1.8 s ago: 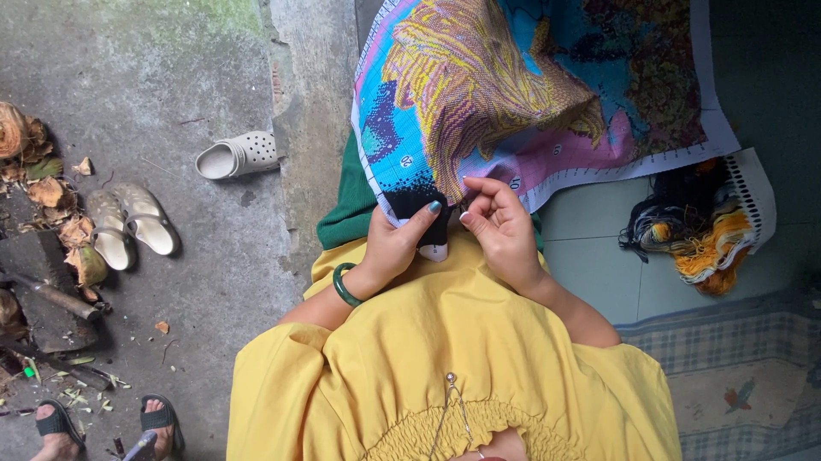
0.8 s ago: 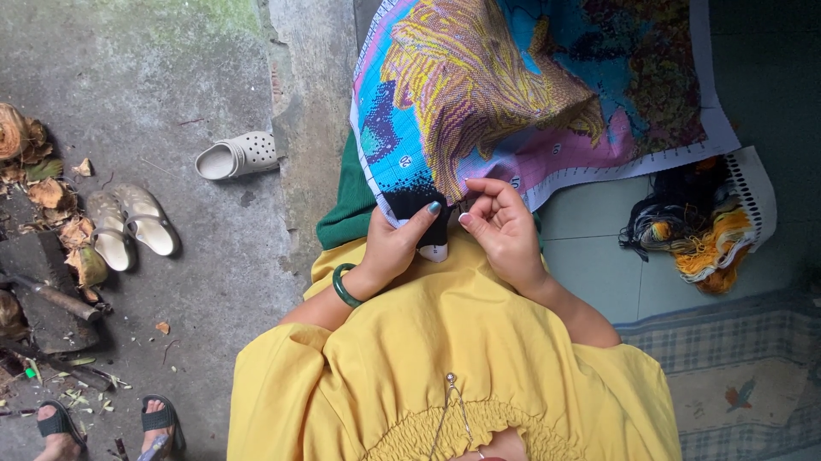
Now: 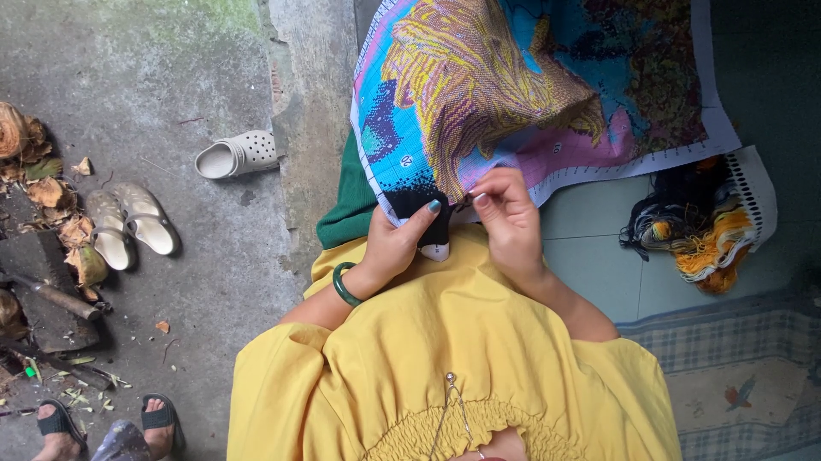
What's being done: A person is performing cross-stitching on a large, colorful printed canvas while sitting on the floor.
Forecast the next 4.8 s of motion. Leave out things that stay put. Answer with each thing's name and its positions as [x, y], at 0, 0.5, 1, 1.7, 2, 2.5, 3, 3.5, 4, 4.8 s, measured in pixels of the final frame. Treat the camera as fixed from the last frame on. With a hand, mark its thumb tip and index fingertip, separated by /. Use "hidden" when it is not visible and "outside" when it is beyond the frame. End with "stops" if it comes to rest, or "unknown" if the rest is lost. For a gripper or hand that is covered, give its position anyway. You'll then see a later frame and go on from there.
needle with dark thread: [470, 195] [698, 150] [594, 162] [450, 205] [450, 206] [447, 202] [447, 201] [453, 207] [660, 86] [447, 217]
left hand: [435, 210]/[433, 188] [420, 200]/[420, 175] [439, 194]/[425, 174] [438, 205]/[425, 183] [439, 209]/[426, 185] [436, 203]/[424, 182] [438, 200]/[425, 182] [445, 223]/[442, 211] [425, 192]/[429, 172] [441, 219]/[431, 197]
right hand: [475, 193]/[470, 193] [699, 153]/[696, 153] [591, 162]/[595, 161] [456, 215]/[452, 206] [456, 215]/[454, 206] [450, 209]/[449, 208] [449, 208]/[451, 208] [448, 204]/[455, 202] [667, 89]/[665, 92] [451, 226]/[450, 212]

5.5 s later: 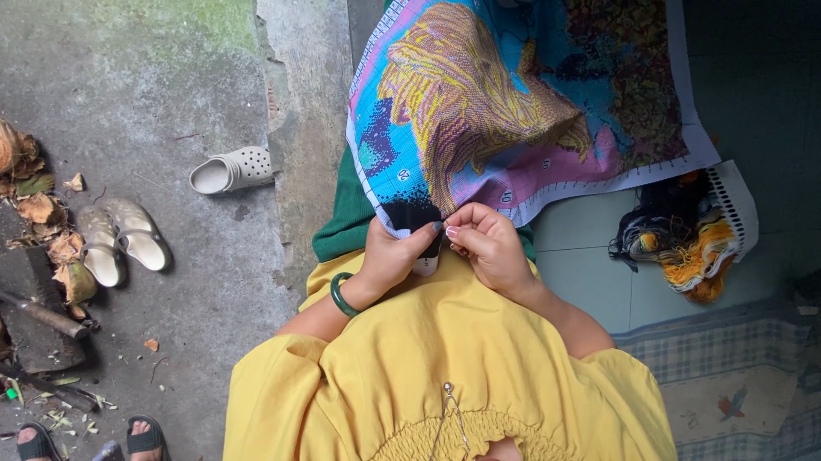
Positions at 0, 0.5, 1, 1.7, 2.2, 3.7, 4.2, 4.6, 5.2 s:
left hand: [436, 230]/[429, 207] [436, 230]/[429, 208] [438, 202]/[423, 191] [443, 203]/[426, 191] [441, 231]/[436, 211] [437, 230]/[427, 205] [438, 234]/[430, 208] [439, 211]/[427, 197] [443, 234]/[434, 217]
right hand: [448, 232]/[447, 223] [448, 230]/[449, 223] [440, 221]/[441, 222] [442, 218]/[444, 220] [452, 208]/[452, 211] [446, 232]/[446, 224] [450, 231]/[450, 224] [442, 228]/[443, 228] [437, 214]/[441, 198]

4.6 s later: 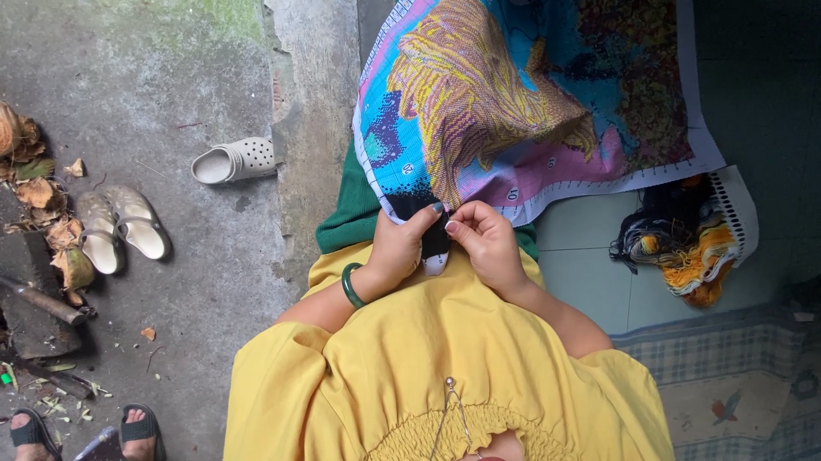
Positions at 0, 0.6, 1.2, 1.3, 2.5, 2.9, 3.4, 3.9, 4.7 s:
needle with dark thread: [448, 216] [450, 211] [674, 178] [662, 177] [450, 218] [447, 215] [448, 213] [449, 206] [580, 174]
left hand: [447, 206]/[435, 193] [449, 230]/[441, 212] [431, 215]/[432, 197] [431, 214]/[433, 198] [444, 223]/[435, 199] [445, 205]/[432, 189] [445, 208]/[433, 193] [439, 228]/[432, 211] [425, 189]/[416, 181]
right hand: [447, 224]/[448, 224] [444, 209]/[449, 194] [678, 181]/[677, 183] [664, 177]/[660, 180] [451, 223]/[452, 218] [446, 222]/[448, 222] [446, 220]/[449, 221] [446, 205]/[446, 199] [588, 174]/[586, 173]

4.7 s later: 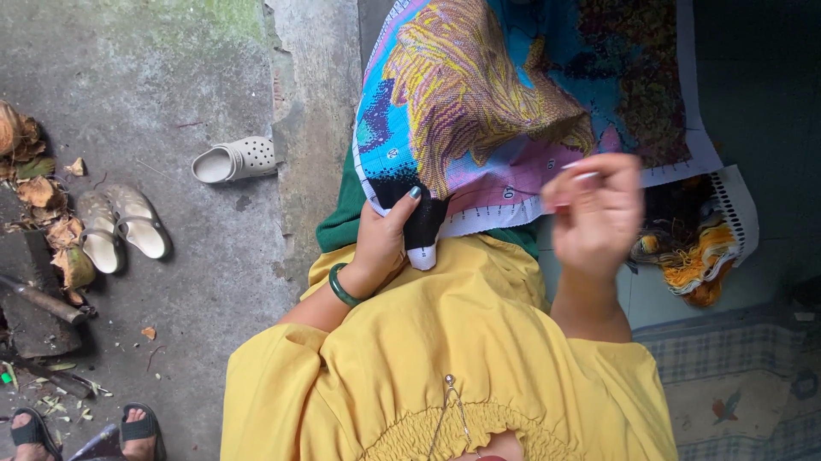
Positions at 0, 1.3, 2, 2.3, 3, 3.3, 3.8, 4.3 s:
needle with dark thread: [575, 170] [436, 211] [436, 210] [439, 205] [617, 185] [515, 185] [425, 213] [426, 215]
left hand: [421, 187]/[412, 179] [432, 207]/[418, 189] [436, 195]/[418, 181] [442, 213]/[426, 190] [403, 203]/[406, 180] [420, 207]/[406, 182] [422, 213]/[408, 189] [423, 215]/[409, 194]
right hand: [582, 170]/[580, 170] [435, 218]/[437, 212] [434, 212]/[436, 216] [439, 204]/[459, 171] [625, 185]/[627, 186] [522, 184]/[522, 178] [429, 219]/[428, 215] [429, 220]/[429, 215]

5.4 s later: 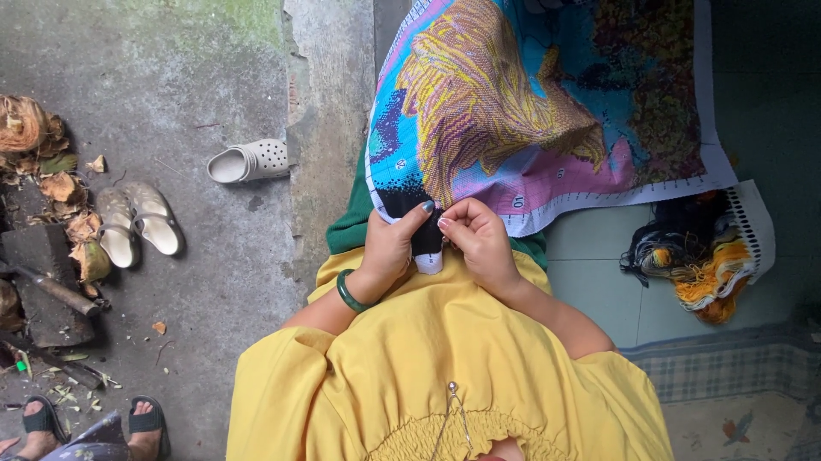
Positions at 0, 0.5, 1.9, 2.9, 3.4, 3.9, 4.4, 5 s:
left hand: [434, 204]/[420, 190] [437, 207]/[423, 193] [441, 223]/[431, 202] [433, 210]/[419, 189] [433, 212]/[418, 190] [436, 216]/[422, 195] [441, 223]/[430, 198] [439, 208]/[425, 191]
right hand: [439, 222]/[440, 220] [442, 224]/[443, 220] [437, 214]/[442, 190] [453, 219]/[449, 213] [452, 216]/[445, 206] [453, 214]/[447, 208] [450, 214]/[447, 211] [447, 218]/[450, 218]

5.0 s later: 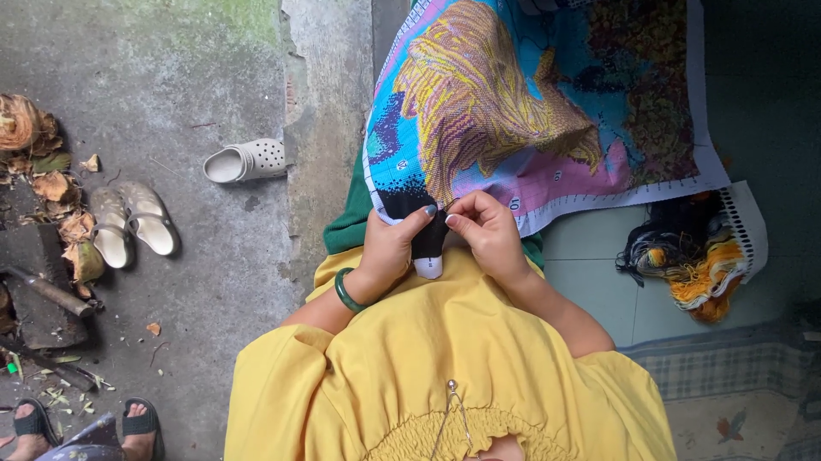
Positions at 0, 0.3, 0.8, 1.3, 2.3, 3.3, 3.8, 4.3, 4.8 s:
needle with dark thread: [445, 213] [448, 212] [453, 213] [519, 197] [445, 225] [445, 221] [443, 216] [448, 213] [453, 207]
left hand: [437, 208]/[423, 191] [441, 207]/[425, 190] [444, 216]/[435, 199] [446, 222]/[442, 198] [437, 224]/[426, 195] [437, 224]/[429, 201] [443, 201]/[429, 192] [446, 197]/[433, 188] [448, 224]/[439, 204]
right hand: [445, 218]/[447, 218] [446, 218]/[450, 215] [453, 216]/[462, 212] [534, 196]/[518, 197] [447, 230]/[446, 224] [447, 223]/[449, 221] [441, 221]/[444, 220] [444, 218]/[447, 219] [451, 209]/[464, 182]

